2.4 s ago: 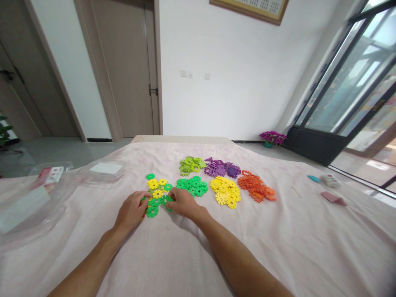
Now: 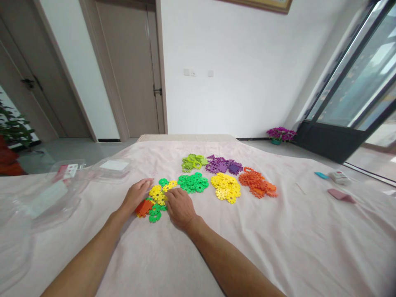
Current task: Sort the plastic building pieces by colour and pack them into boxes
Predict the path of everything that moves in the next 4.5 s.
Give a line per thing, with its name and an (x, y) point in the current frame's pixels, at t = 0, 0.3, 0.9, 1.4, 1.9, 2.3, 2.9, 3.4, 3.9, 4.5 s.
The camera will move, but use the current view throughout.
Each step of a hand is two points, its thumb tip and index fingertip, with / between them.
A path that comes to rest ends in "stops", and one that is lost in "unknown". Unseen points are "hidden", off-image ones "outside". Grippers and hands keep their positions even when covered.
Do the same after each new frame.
orange plastic gear piece: (144, 208) (146, 207) (158, 196) (189, 178) (186, 182) (167, 196) (166, 197) (169, 199) (202, 177) hidden
left hand: (151, 182)/(154, 181) (151, 212)/(151, 199) (157, 192)/(157, 182) (150, 192)/(150, 188) (153, 195)/(155, 190) (164, 200)/(165, 198) (160, 199)/(161, 197) (163, 201)/(163, 198) (164, 204)/(163, 193) (163, 211)/(164, 194)
right hand: (165, 202)/(164, 197) (163, 206)/(163, 201) (167, 200)/(166, 193) (192, 180)/(191, 179) (188, 184)/(189, 182) (169, 198)/(170, 196) (202, 174)/(201, 180) (196, 184)/(195, 184) (203, 180)/(201, 175) (211, 173)/(207, 169)

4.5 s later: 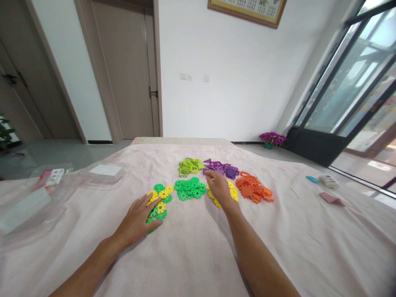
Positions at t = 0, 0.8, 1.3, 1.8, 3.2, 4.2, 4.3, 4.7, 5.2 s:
small bunch of yellow flower discs: (166, 191) (165, 192) (177, 184) hidden hidden hidden hidden hidden hidden
left hand: (159, 219)/(160, 200) (158, 213)/(159, 199) (157, 213)/(160, 199) (157, 213)/(159, 199) (153, 209)/(157, 199) (158, 196)/(160, 190) (161, 196)/(165, 191) (163, 206)/(168, 199) (157, 205)/(163, 201)
right hand: (209, 178)/(205, 174) (166, 193)/(169, 188) (180, 187)/(181, 187) (218, 177)/(216, 173) (170, 198)/(169, 193) (169, 196)/(164, 193) (170, 194)/(167, 189) (170, 193)/(169, 185) (169, 193)/(166, 193)

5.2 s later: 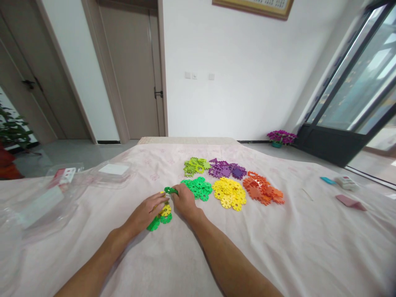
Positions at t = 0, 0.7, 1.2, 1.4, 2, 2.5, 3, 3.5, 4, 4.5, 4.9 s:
small bunch of yellow flower discs: hidden (162, 207) (172, 198) (166, 204) (175, 192) (223, 180) hidden hidden hidden hidden hidden
yellow flower disc: hidden hidden (155, 201) (155, 201) (154, 199) (153, 197) (166, 200) (201, 182) hidden hidden hidden
lime green gear ring: hidden hidden (163, 203) (163, 203) (163, 203) (163, 203) (163, 203) (163, 203) (163, 203) (159, 203) (170, 198)
left hand: (163, 204)/(169, 200) (150, 204)/(154, 200) (155, 207)/(156, 199) (154, 206)/(156, 199) (152, 202)/(156, 199) (150, 199)/(152, 198) (159, 205)/(164, 204) (157, 200)/(160, 194) (159, 202)/(163, 197) (155, 197)/(160, 195) (155, 198)/(159, 192)
right hand: (175, 193)/(172, 193) (165, 205)/(168, 199) (169, 202)/(169, 199) (164, 210)/(162, 203) (175, 194)/(176, 193) (221, 180)/(223, 179) (170, 198)/(167, 203) (205, 181)/(199, 182) (181, 191)/(177, 190) (161, 205)/(165, 204) (176, 188)/(179, 197)

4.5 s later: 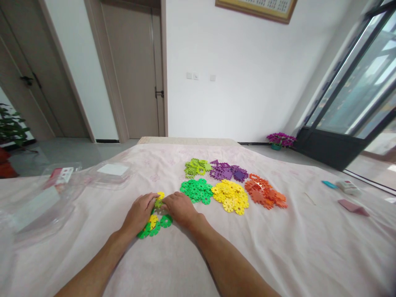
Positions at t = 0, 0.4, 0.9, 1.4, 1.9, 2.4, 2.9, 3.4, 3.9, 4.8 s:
lime green gear ring: (160, 206) (172, 201) hidden hidden hidden hidden hidden hidden hidden hidden
green flower disc: (166, 221) (166, 221) (166, 221) (166, 220) (196, 185) hidden hidden hidden hidden hidden
yellow flower disc: (161, 196) (161, 196) (161, 196) (161, 196) (165, 203) (165, 203) (163, 205) (187, 197) hidden hidden
left hand: (155, 199)/(161, 197) (156, 201)/(159, 194) (153, 201)/(157, 194) (154, 202)/(157, 194) (159, 202)/(165, 198) (149, 197)/(153, 194) (151, 199)/(155, 197) (152, 199)/(156, 198) (149, 199)/(154, 194) (148, 199)/(154, 194)
right hand: (162, 208)/(166, 207) (178, 190)/(180, 200) (171, 203)/(169, 200) (164, 229)/(165, 215) (197, 185)/(196, 182) (166, 208)/(168, 204) (162, 208)/(166, 202) (188, 193)/(185, 193) (208, 184)/(204, 183) (163, 217)/(161, 218)

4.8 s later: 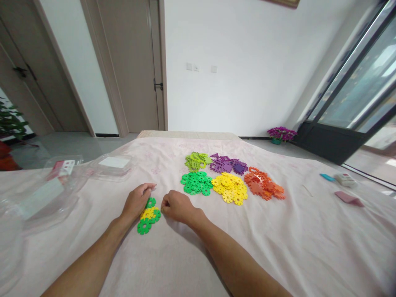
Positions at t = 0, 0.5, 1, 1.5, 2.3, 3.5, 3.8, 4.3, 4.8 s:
green flower disc: (155, 216) (156, 217) (160, 218) (167, 226) (167, 226) (164, 224) (155, 205) (153, 205) hidden
small bunch of yellow flower discs: (148, 213) (148, 213) (148, 213) (148, 216) (173, 194) hidden hidden hidden hidden
right hand: (165, 207)/(163, 208) (162, 218)/(159, 217) (164, 224)/(157, 216) (148, 224)/(156, 208) (177, 196)/(177, 189) (162, 230)/(162, 220) (153, 208)/(153, 196) (152, 209)/(153, 202) (193, 175)/(190, 169)

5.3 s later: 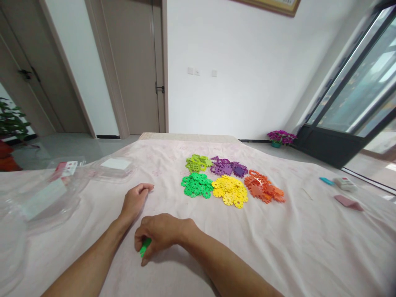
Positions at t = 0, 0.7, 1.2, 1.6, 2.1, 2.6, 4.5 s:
clear plastic box: (115, 171) (115, 171) (115, 171) (115, 171) (115, 171) (115, 168) (150, 206)
clear lid with white label: (116, 163) (116, 163) (116, 163) (116, 163) (116, 163) (116, 162) (171, 208)
left hand: (148, 190)/(152, 187) (149, 190)/(152, 188) (149, 192)/(153, 189) (149, 192)/(153, 190) (135, 183)/(135, 172) (127, 172)/(128, 169) (164, 193)/(170, 190)
right hand: (140, 267)/(141, 251) (200, 181)/(200, 176) (216, 191)/(215, 185) (219, 191)/(218, 184) (195, 216)/(194, 220) (196, 214)/(197, 219) (187, 214)/(184, 213)

